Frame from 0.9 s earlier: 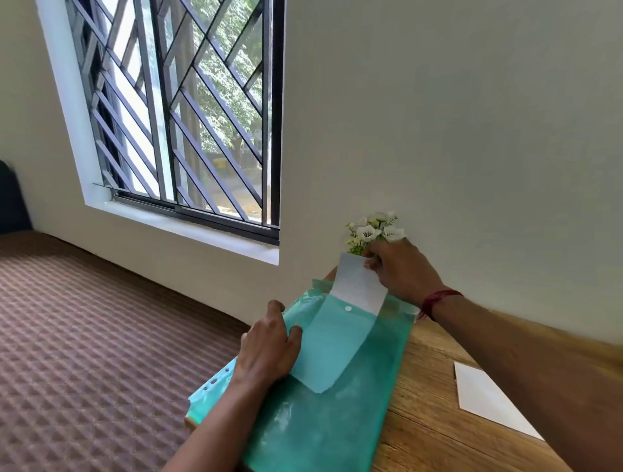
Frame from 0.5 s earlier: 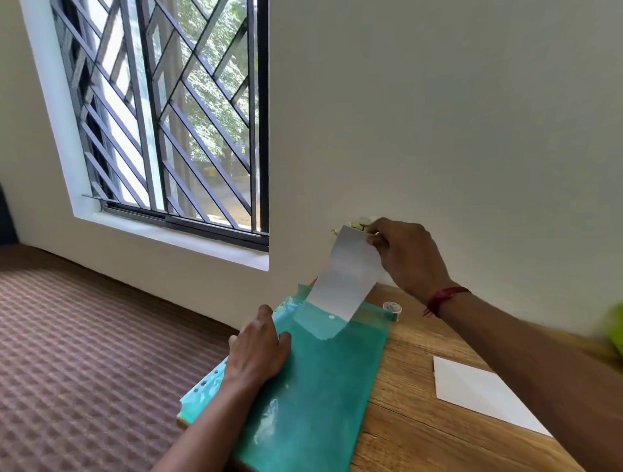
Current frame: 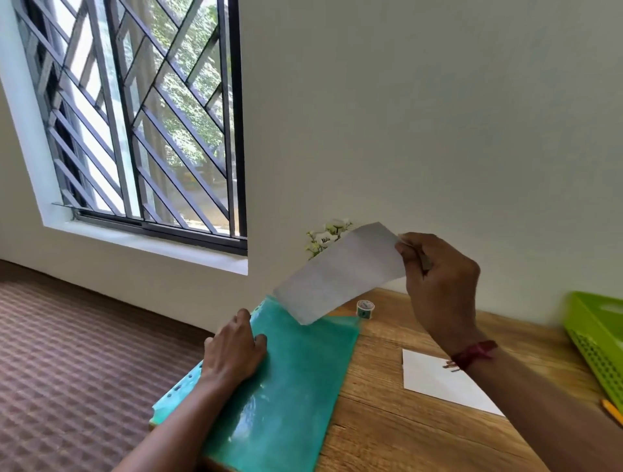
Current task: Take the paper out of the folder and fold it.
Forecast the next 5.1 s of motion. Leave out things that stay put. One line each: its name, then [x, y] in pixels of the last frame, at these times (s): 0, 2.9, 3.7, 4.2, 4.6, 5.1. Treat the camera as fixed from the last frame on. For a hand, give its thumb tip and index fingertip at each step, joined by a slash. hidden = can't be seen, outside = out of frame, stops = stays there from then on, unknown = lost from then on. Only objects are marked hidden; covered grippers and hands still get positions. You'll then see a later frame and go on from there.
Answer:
white envelope with yellow flap strip: [341, 272] [410, 389] [434, 358] [447, 351] [444, 343] [457, 337]
right hand: [405, 245]/[402, 238] [530, 381]/[509, 366] [536, 364]/[530, 359] [529, 362]/[525, 355] [530, 351]/[530, 345] [546, 366]/[544, 352]

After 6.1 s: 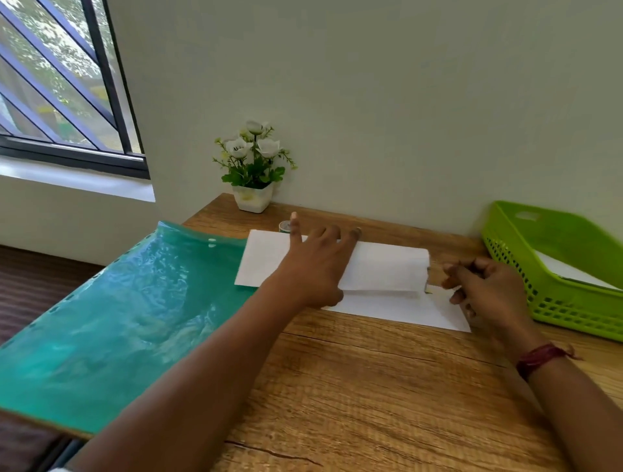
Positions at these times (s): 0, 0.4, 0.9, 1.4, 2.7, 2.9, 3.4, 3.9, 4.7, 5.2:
white envelope with yellow flap strip: [336, 265] [315, 260] [300, 248] [288, 250] [289, 248] [293, 249] [308, 253] [294, 246] [303, 249] [316, 252]
folded white paper: [397, 307] [388, 303] [407, 300] [432, 303] [440, 289] [441, 293] [443, 305] [407, 263] [394, 257] [416, 260]
left hand: [342, 288]/[357, 224] [318, 289]/[333, 226] [304, 277]/[318, 214] [297, 277]/[307, 215] [297, 276]/[310, 212] [298, 276]/[319, 213] [307, 278]/[343, 219] [299, 271]/[320, 209] [316, 276]/[327, 211] [327, 281]/[340, 212]
right hand: [447, 265]/[445, 267] [417, 310]/[416, 270] [406, 310]/[421, 266] [443, 286]/[448, 284] [452, 268]/[452, 271] [451, 272]/[454, 276] [442, 278]/[443, 279] [471, 259]/[480, 250] [454, 264]/[460, 250] [429, 271]/[436, 250]

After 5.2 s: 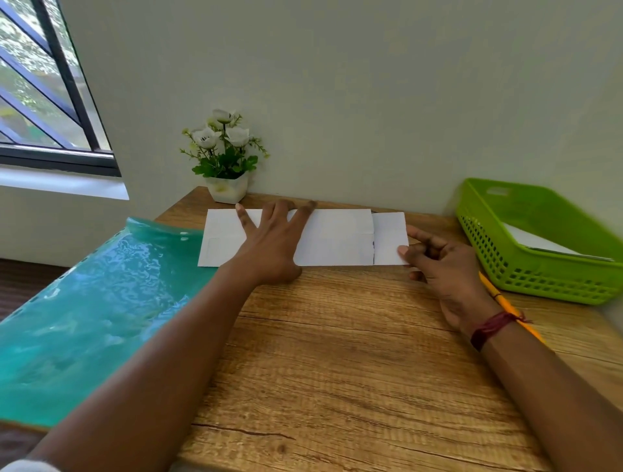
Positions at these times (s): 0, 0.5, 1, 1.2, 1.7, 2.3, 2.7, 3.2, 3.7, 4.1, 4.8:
white envelope with yellow flap strip: [289, 237] [299, 240] [309, 243] [310, 244] [339, 283] [355, 324] [357, 328] [356, 328] [364, 334] [370, 339] [379, 334]
left hand: [301, 266]/[310, 196] [312, 268]/[321, 198] [322, 272]/[327, 197] [326, 274]/[331, 197] [352, 259]/[343, 221] [369, 256]/[349, 234] [354, 259]/[343, 235] [349, 263]/[347, 239] [350, 244]/[343, 252] [360, 263]/[348, 245] [333, 247]/[328, 237]
right hand: [399, 248]/[405, 228] [396, 240]/[389, 231] [393, 235]/[383, 244] [384, 249]/[378, 240] [412, 241]/[429, 217] [387, 252]/[395, 227] [375, 255]/[380, 229] [380, 252]/[380, 240] [384, 252]/[376, 251] [364, 260]/[370, 246] [374, 259]/[374, 249]

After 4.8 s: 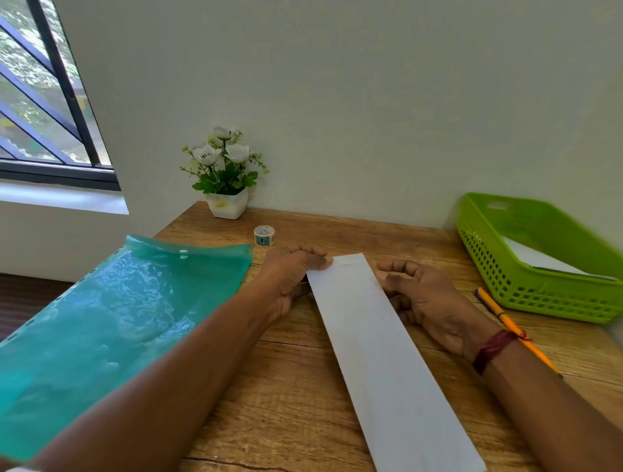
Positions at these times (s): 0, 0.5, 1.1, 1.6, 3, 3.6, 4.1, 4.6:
white envelope with yellow flap strip: [382, 355] [351, 290] [347, 259] [347, 276] [355, 285] stops
left hand: [333, 265]/[329, 255] [281, 235]/[273, 230] [279, 253]/[277, 250] [277, 279]/[294, 262] [353, 295]/[348, 262] [336, 286]/[310, 257] [335, 287]/[306, 257] [329, 259]/[307, 242]
right hand: [375, 279]/[375, 267] [390, 313]/[387, 296] [414, 273]/[416, 269] [393, 293]/[392, 266] [348, 287]/[354, 265] [378, 279]/[397, 264] [381, 281]/[403, 264] [383, 274]/[400, 257]

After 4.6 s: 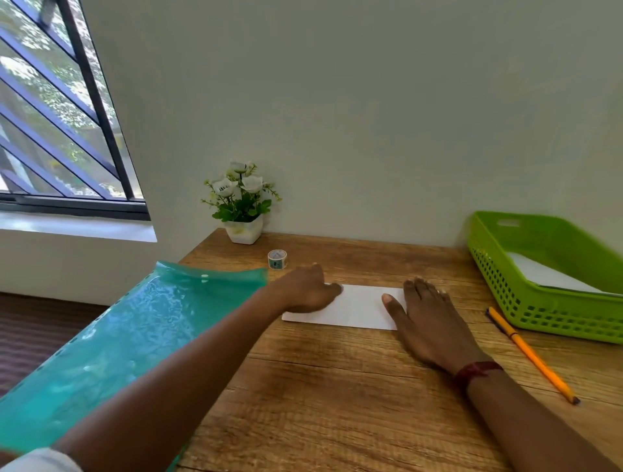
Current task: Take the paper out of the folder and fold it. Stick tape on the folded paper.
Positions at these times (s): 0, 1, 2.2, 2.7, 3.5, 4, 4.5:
small tape roll: [277, 259] [298, 255] [369, 282] stops
left hand: [336, 281]/[317, 264] [303, 261]/[299, 257] [375, 293]/[376, 289] [375, 292]/[377, 288] [374, 292]/[372, 286] [372, 294]/[367, 286] [374, 288]/[370, 285]
right hand: [389, 295]/[408, 277] [378, 286]/[376, 276] [377, 293]/[375, 269] [376, 292]/[374, 279] [377, 289]/[380, 280] [381, 291]/[380, 287] [378, 288]/[382, 280]

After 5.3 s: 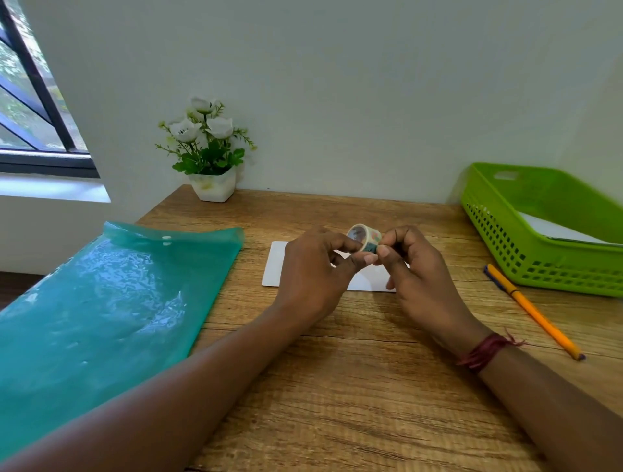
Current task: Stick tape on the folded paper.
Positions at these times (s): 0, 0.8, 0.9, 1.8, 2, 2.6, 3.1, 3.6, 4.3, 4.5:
left hand: [373, 252]/[363, 241] [369, 256]/[360, 243] [368, 257]/[359, 244] [373, 252]/[365, 246] [373, 252]/[366, 247] [376, 251]/[369, 251] [377, 251]/[369, 254] [378, 252]/[372, 251] [367, 250]/[373, 247] [365, 250]/[370, 247]
right hand: [378, 246]/[377, 247] [379, 247]/[379, 243] [380, 247]/[379, 246] [379, 241]/[380, 229] [380, 241]/[380, 232] [380, 238]/[378, 227] [381, 239]/[379, 235] [377, 239]/[376, 235] [384, 236]/[383, 236] [383, 238]/[382, 234]

